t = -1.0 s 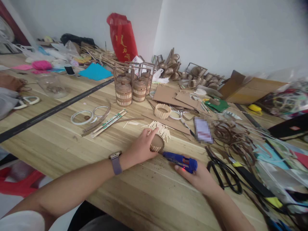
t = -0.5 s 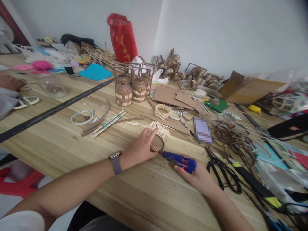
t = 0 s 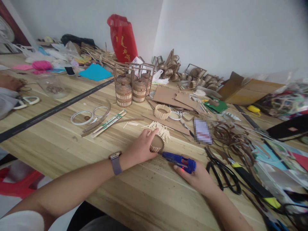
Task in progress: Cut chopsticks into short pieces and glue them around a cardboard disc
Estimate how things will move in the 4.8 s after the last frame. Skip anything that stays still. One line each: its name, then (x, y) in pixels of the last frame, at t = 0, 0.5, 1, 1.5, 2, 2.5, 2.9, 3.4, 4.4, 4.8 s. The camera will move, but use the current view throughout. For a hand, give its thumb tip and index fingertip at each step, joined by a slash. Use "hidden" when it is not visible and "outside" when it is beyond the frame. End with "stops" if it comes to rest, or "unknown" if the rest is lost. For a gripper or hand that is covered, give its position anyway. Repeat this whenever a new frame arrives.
blue hot glue gun: (181, 161) (181, 161) (192, 157) (177, 172) stops
short chopstick piece: hidden hidden hidden hidden hidden (170, 144) (173, 139) (162, 151) stops
right hand: (174, 165)/(174, 166) (174, 165)/(175, 166) (183, 159)/(183, 163) (176, 161)/(177, 166) (167, 139)/(170, 144) (177, 147)/(172, 147) (174, 143)/(173, 147) (166, 152)/(163, 153) (162, 150)/(162, 154) (162, 151)/(163, 155)

